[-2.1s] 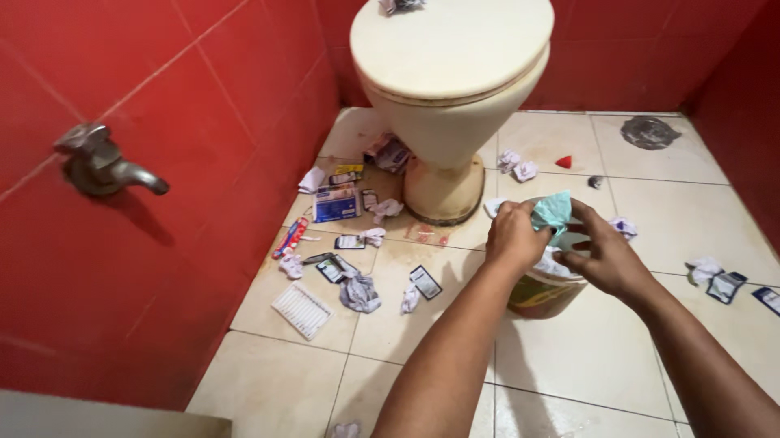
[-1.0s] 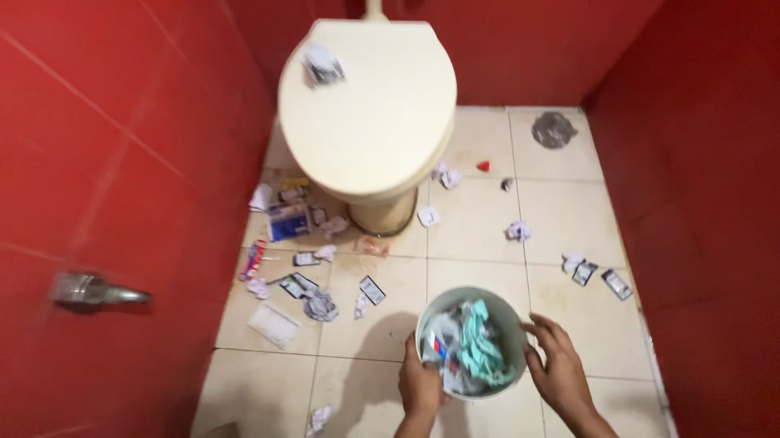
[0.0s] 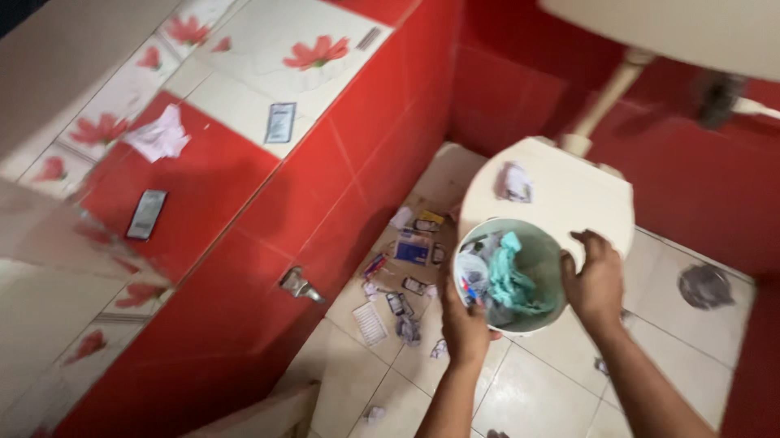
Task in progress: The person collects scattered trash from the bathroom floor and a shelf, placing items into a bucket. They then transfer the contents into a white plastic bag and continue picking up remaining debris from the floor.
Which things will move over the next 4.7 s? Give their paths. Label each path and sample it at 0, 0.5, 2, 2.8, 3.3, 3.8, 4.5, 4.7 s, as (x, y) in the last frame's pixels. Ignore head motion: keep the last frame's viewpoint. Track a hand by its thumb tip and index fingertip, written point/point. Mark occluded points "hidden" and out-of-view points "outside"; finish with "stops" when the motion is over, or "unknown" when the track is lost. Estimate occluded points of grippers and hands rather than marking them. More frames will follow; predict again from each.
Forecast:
colorful plastic bucket: (512, 277) (482, 232) (473, 63) hidden hidden hidden hidden hidden
left hand: (479, 301)/(445, 268) (452, 263)/(427, 230) (405, 69)/(362, 55) unknown
right hand: (562, 255)/(571, 234) (518, 195)/(508, 170) (506, 150)/(491, 102) unknown

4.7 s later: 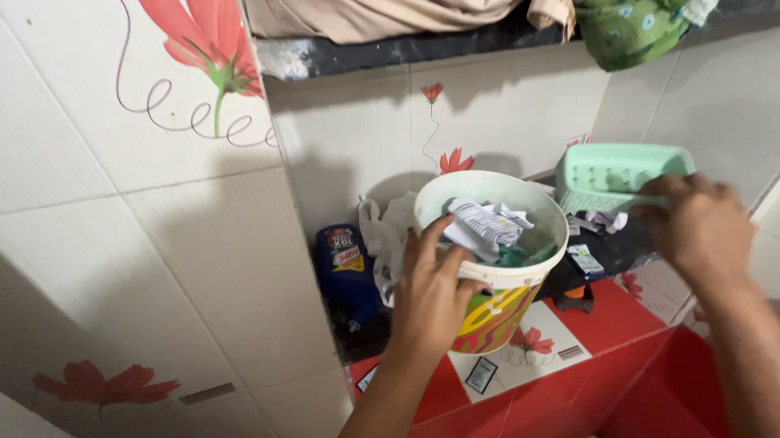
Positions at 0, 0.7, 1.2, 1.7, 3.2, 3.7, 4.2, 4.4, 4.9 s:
colorful plastic bucket: (491, 258) (418, 256) (401, 246) (443, 213) outside outside outside outside outside
mint green soap dish: (622, 178) (529, 146) (578, 133) hidden (489, 231) stops
left hand: (485, 285)/(465, 263) (477, 263)/(458, 230) (477, 258)/(460, 231) (471, 252)/(454, 220) (738, 311)/(727, 276) outside outside outside (684, 339)/(707, 311)
right hand: (630, 211)/(642, 198) (549, 186)/(545, 170) (602, 173)/(609, 158) (519, 222)/(525, 216) outside/(779, 239) outside outside outside (706, 425)/(735, 400)

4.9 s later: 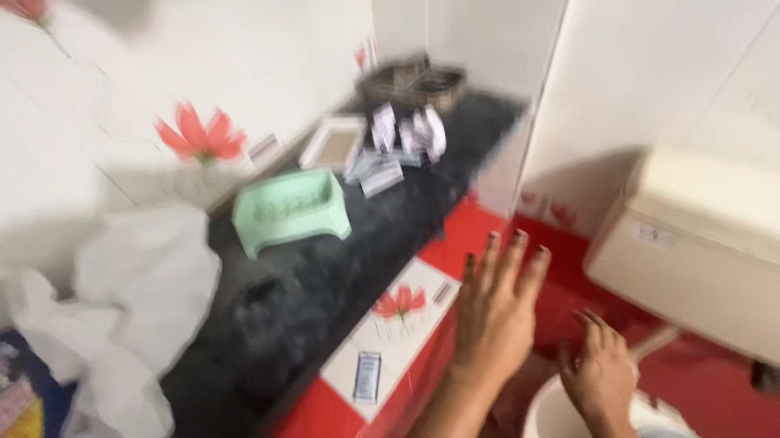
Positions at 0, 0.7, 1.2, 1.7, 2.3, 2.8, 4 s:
large crumpled paper: (424, 134) (424, 134) (424, 134) (423, 150) (627, 230) outside hidden
white sachet: (381, 180) (394, 187) (403, 193) (413, 211) (489, 249) outside hidden
left hand: (527, 299)/(539, 257) (377, 213)/(359, 174) (379, 225)/(384, 176) (376, 215)/(379, 192) (496, 257)/(492, 231) outside (539, 381)/(547, 337)
right hand: (566, 355)/(583, 319) (372, 192)/(369, 159) (393, 199)/(391, 189) (415, 158)/(417, 141) (628, 265)/(642, 227) outside (591, 394)/(601, 360)

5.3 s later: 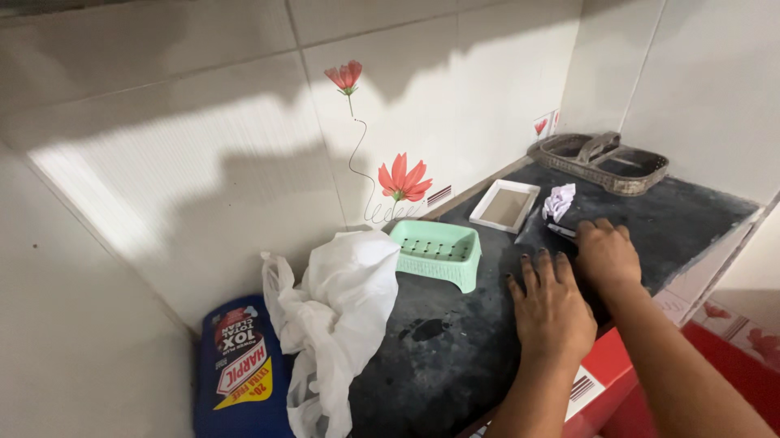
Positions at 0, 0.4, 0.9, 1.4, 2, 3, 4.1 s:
narrow dark-edged sachet: (562, 231) (611, 245) outside outside hidden hidden hidden
pale blue sachet: (534, 231) (534, 231) (534, 231) (534, 231) (534, 231) (534, 231) (515, 301)
left hand: (577, 300)/(556, 253) (601, 304)/(586, 256) outside outside outside (521, 335)/(504, 299) (524, 340)/(515, 280)
right hand: (576, 247)/(583, 237) (623, 266)/(620, 265) outside outside outside (510, 277)/(531, 242) (531, 319)/(532, 293)

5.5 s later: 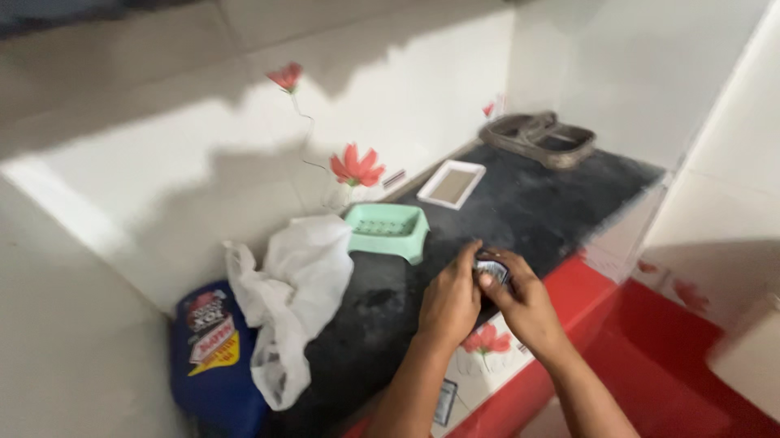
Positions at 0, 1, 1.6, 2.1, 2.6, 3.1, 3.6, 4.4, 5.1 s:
small crumpled paper: (490, 270) outside hidden hidden hidden hidden hidden hidden hidden
pale blue sachet: (490, 271) outside hidden hidden hidden hidden hidden hidden hidden
white rectangular tray: (451, 184) (451, 184) (451, 184) (451, 184) (423, 184) (598, 263) outside outside outside
left hand: (482, 276)/(478, 239) outside (497, 281)/(481, 240) (459, 274)/(439, 239) (452, 270)/(434, 235) (629, 335)/(576, 281) outside outside outside
right hand: (492, 273)/(486, 257) outside (536, 298)/(544, 260) (501, 184)/(531, 166) (429, 218)/(431, 207) (638, 330)/(628, 310) outside outside outside/(288, 416)

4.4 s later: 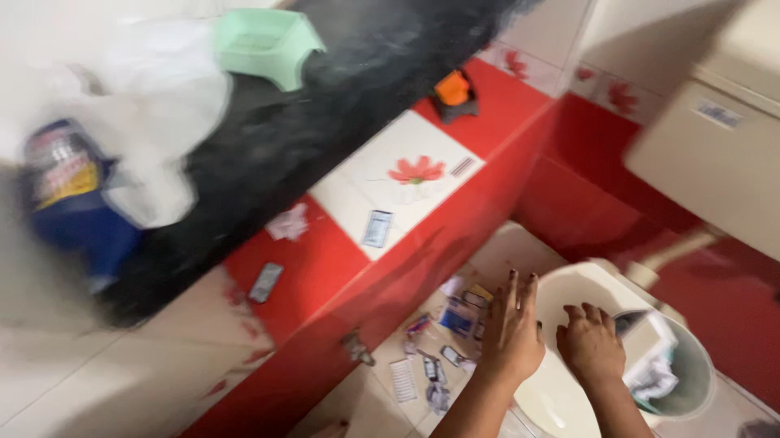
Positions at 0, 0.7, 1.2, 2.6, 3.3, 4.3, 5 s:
blue Harpic bottle: (73, 195) (73, 195) (108, 170) outside (659, 350) hidden hidden
left hand: (537, 329)/(530, 278) (138, 329)/(66, 261) (67, 358)/outside outside (589, 413)/(587, 354) (216, 215)/(185, 165) (163, 224)/(115, 170)
right hand: (562, 331)/(569, 307) (164, 256)/(131, 193) (88, 241)/(69, 210) outside (654, 365)/(688, 354) (519, 288)/(540, 248) (197, 178)/(211, 138)

